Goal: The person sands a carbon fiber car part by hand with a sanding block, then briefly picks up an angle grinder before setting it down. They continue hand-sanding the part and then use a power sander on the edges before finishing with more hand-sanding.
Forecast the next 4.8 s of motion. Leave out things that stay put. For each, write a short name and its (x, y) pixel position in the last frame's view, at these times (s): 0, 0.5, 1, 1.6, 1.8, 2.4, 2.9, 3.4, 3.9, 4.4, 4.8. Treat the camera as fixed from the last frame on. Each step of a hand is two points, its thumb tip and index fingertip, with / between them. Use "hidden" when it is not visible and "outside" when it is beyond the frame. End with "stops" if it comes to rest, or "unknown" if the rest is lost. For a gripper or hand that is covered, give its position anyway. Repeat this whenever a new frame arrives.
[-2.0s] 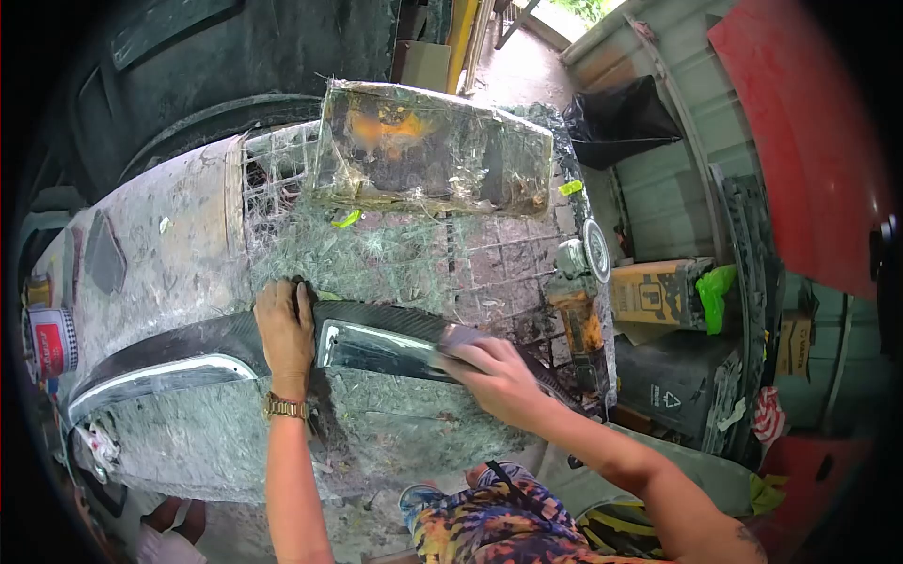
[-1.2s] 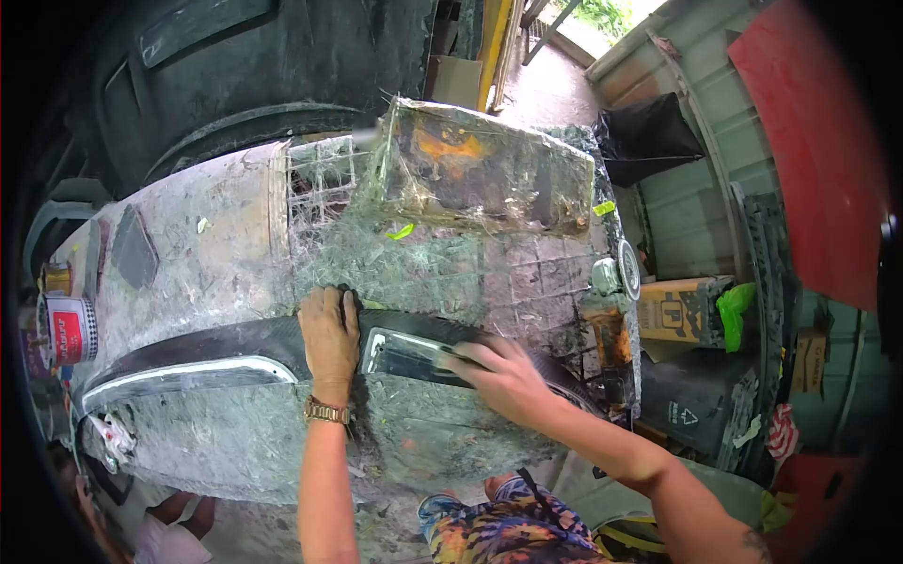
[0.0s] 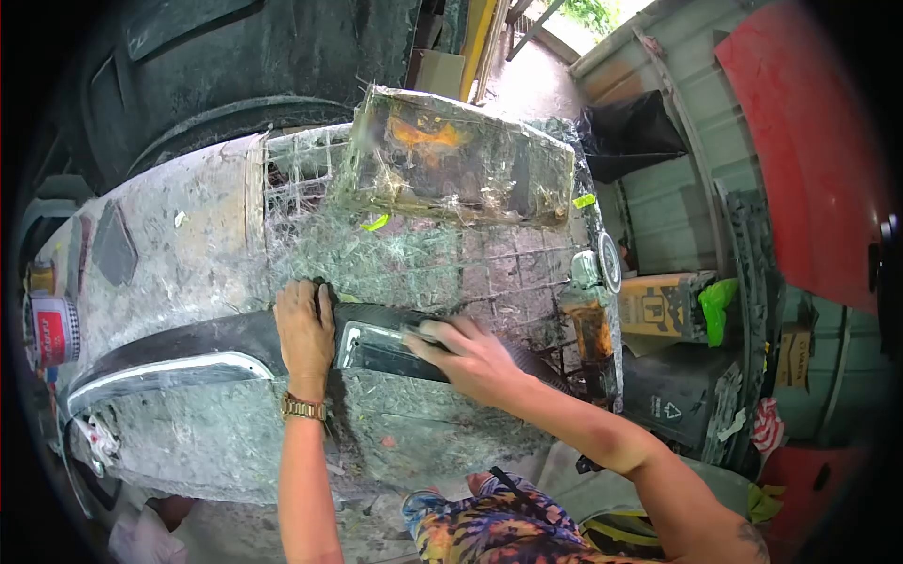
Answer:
sanding block wrapped in sandpaper: (429, 338) (425, 342) (426, 341) (405, 342) (363, 329) (417, 341) (451, 348) (443, 351) (386, 330) (403, 338) (575, 350)
left hand: (323, 287)/(315, 293) (323, 285)/(314, 291) (325, 285)/(316, 292) (325, 286)/(316, 293) (324, 286)/(316, 293) (325, 285)/(316, 291) (325, 285)/(316, 293) (324, 284)/(316, 293) (326, 285)/(316, 294) (324, 283)/(315, 292) (416, 343)/(393, 311)
right hand: (448, 362)/(409, 336) (439, 361)/(403, 335) (447, 366)/(411, 341) (427, 361)/(388, 338) (401, 354)/(359, 331) (436, 361)/(397, 338) (466, 365)/(434, 344) (460, 373)/(426, 346) (407, 356)/(372, 329) (423, 357)/(383, 333) (567, 375)/(571, 342)

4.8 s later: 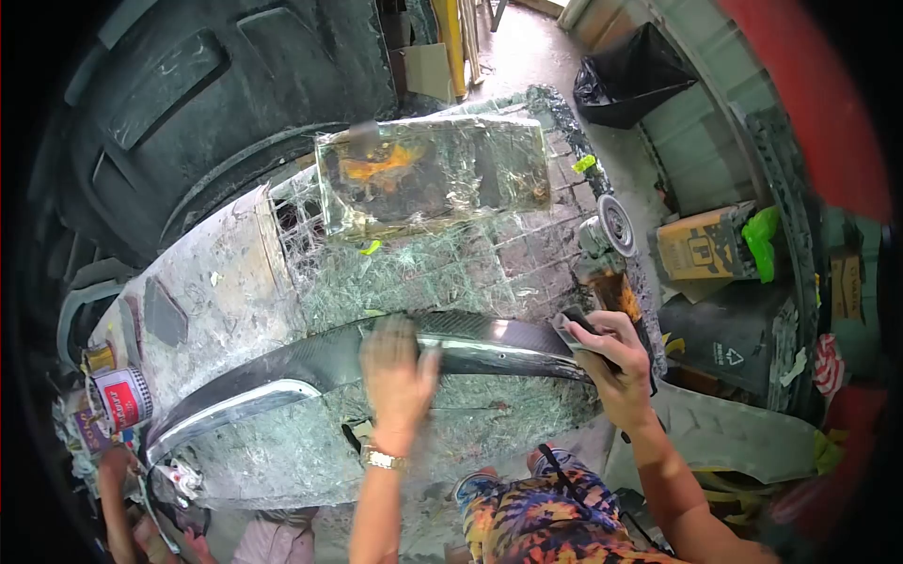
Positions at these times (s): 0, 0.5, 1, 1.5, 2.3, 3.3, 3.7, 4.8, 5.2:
sanding block wrapped in sandpaper: (577, 331) (501, 339) (430, 339) (381, 337) (382, 336) (466, 345) (503, 306) (484, 338) (513, 349)
left hand: (434, 343)/(408, 318) (363, 350)/(357, 347) (337, 312)/(328, 311) (338, 313)/(326, 307) (336, 309)/(326, 309) (337, 309)/(328, 305) stops
right hand: (575, 356)/(568, 325) (506, 358)/(484, 338) (452, 358)/(416, 339) (413, 356)/(373, 338) (412, 349)/(373, 337) (488, 362)/(446, 347) (515, 325)/(489, 307) (505, 359)/(470, 342) (529, 367)/(490, 355)

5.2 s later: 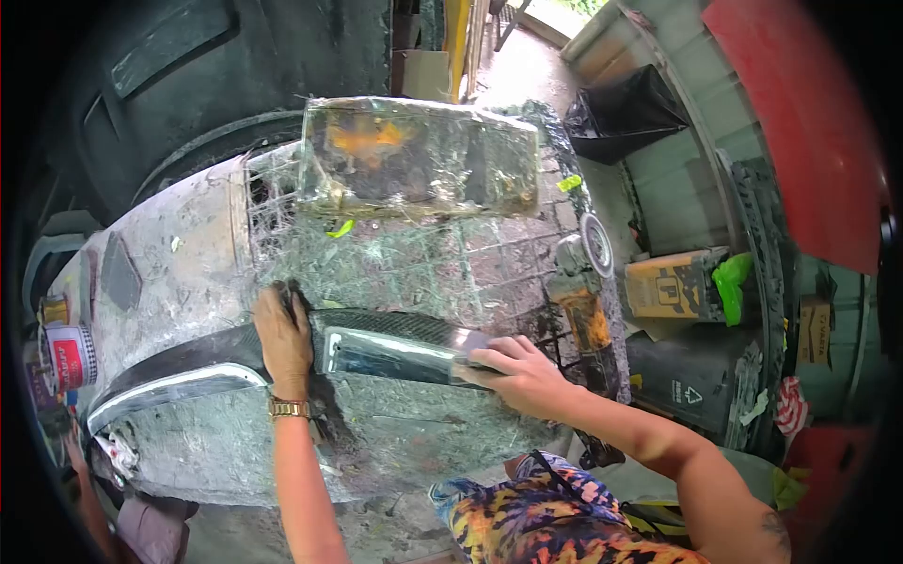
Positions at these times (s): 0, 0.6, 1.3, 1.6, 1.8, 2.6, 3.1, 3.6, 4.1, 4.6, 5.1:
sanding block wrapped in sandpaper: (477, 361) (436, 352) (432, 352) (450, 348) (450, 353) (509, 379) (463, 356) (450, 355) (475, 362) (429, 351) (390, 341)
right hand: (491, 382)/(452, 364) (462, 368)/(422, 357) (453, 367)/(409, 360) (472, 369)/(429, 351) (465, 371)/(426, 353) (511, 391)/(480, 368) (479, 381)/(447, 363) (467, 378)/(431, 355) (477, 378)/(444, 356) (450, 370)/(411, 347) (413, 364)/(371, 339)

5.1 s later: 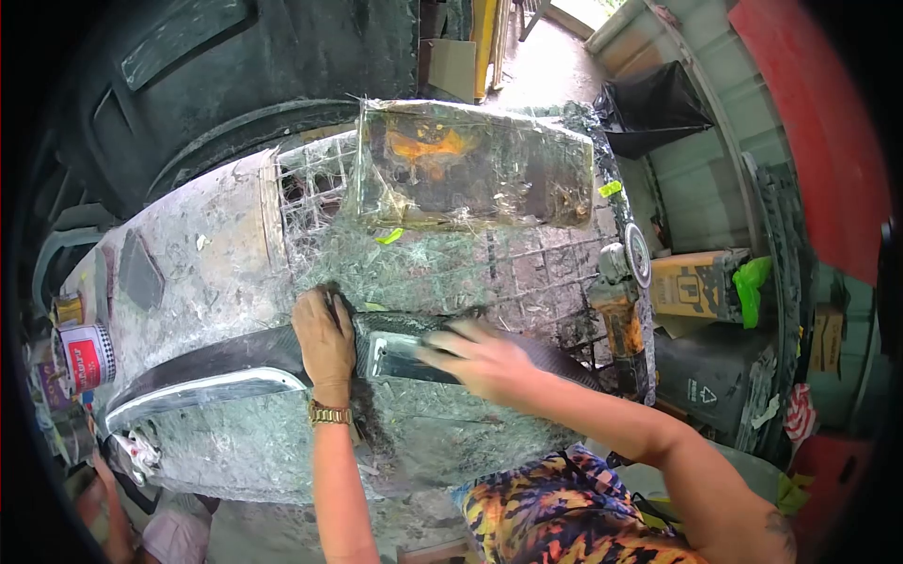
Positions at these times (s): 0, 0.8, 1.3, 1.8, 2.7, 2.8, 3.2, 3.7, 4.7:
sanding block wrapped in sandpaper: (437, 347) (448, 349) (499, 356) (418, 336) (703, 345) (709, 348) (703, 366) (746, 370) (741, 403)
orange and black angle grinder: (621, 320) (621, 320) (621, 320) (621, 320) (621, 320) (621, 320) (621, 320) (623, 321) (613, 237)
left hand: (334, 296)/(323, 291) (336, 297)/(325, 291) (336, 296)/(324, 291) (335, 296)/(323, 290) (611, 433)/(611, 387) (633, 455)/(641, 411) (537, 393)/(516, 356) (642, 333)/(598, 317) (641, 238)/(593, 235)
right hand: (459, 369)/(419, 346) (470, 362)/(430, 355) (518, 366)/(481, 364) (450, 354)/(410, 352) (700, 363)/(699, 334) (707, 367)/(707, 337) (700, 378)/(699, 355) (740, 373)/(745, 351) (739, 402)/(742, 385)

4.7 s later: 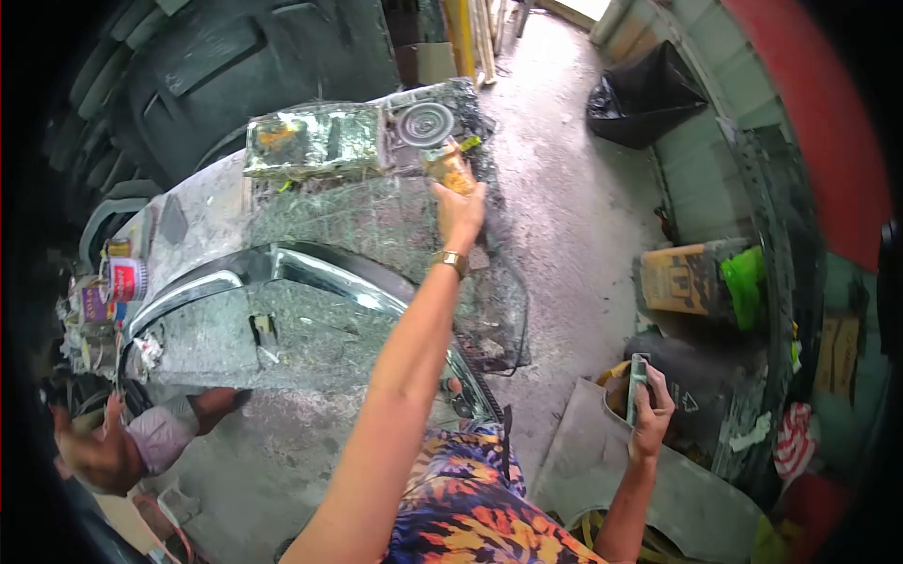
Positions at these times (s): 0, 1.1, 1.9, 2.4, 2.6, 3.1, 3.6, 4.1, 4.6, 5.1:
sanding block wrapped in sandpaper: (638, 385) (541, 335) (407, 315) (406, 309) (356, 270) (410, 306) (429, 317) (400, 298) (371, 283) (430, 316)
left hand: (484, 179)/(443, 183) (429, 332)/(395, 297) (289, 238)/(273, 222) stops
right hand: (636, 383)/(641, 360) (536, 334)/(533, 308) (421, 333)/(393, 312) (412, 324)/(387, 303) (372, 283)/(350, 275) (421, 320)/(394, 305) (436, 328)/(409, 314) (414, 311)/(385, 300) (386, 296)/(358, 287) (438, 331)/(411, 318)

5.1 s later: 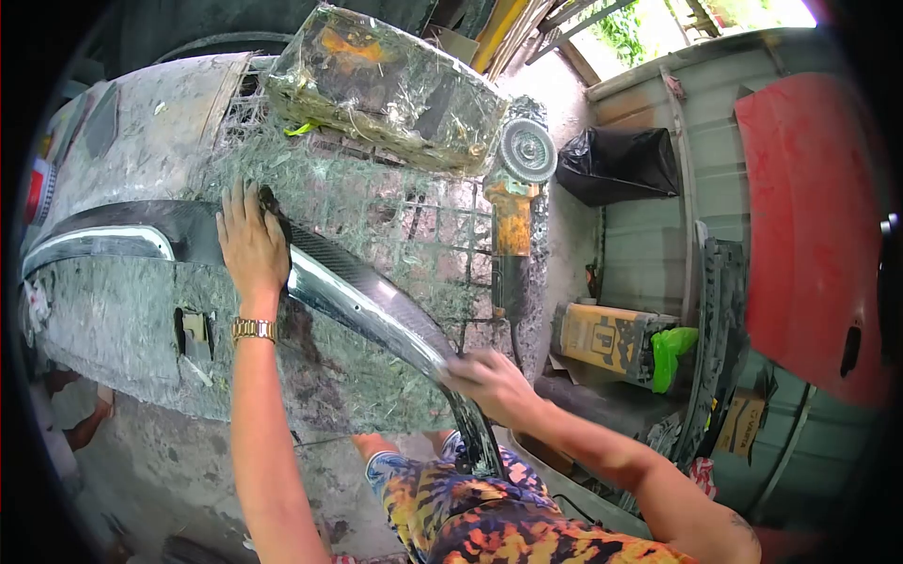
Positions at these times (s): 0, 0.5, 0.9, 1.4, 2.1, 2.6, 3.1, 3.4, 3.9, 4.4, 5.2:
sanding block wrapped in sandpaper: (460, 371) (405, 329) (445, 370) (432, 362) (399, 327) (448, 324) (438, 360) (423, 346) (432, 359) (368, 299) (523, 342)
right hand: (465, 388)/(437, 371) (423, 350)/(396, 322) (442, 388)/(428, 360) (436, 378)/(411, 348) (415, 359)/(388, 325) (452, 349)/(434, 319) (445, 382)/(418, 355) (433, 373)/(408, 344) (437, 376)/(412, 351) (383, 326)/(349, 299) (521, 353)/(507, 328)

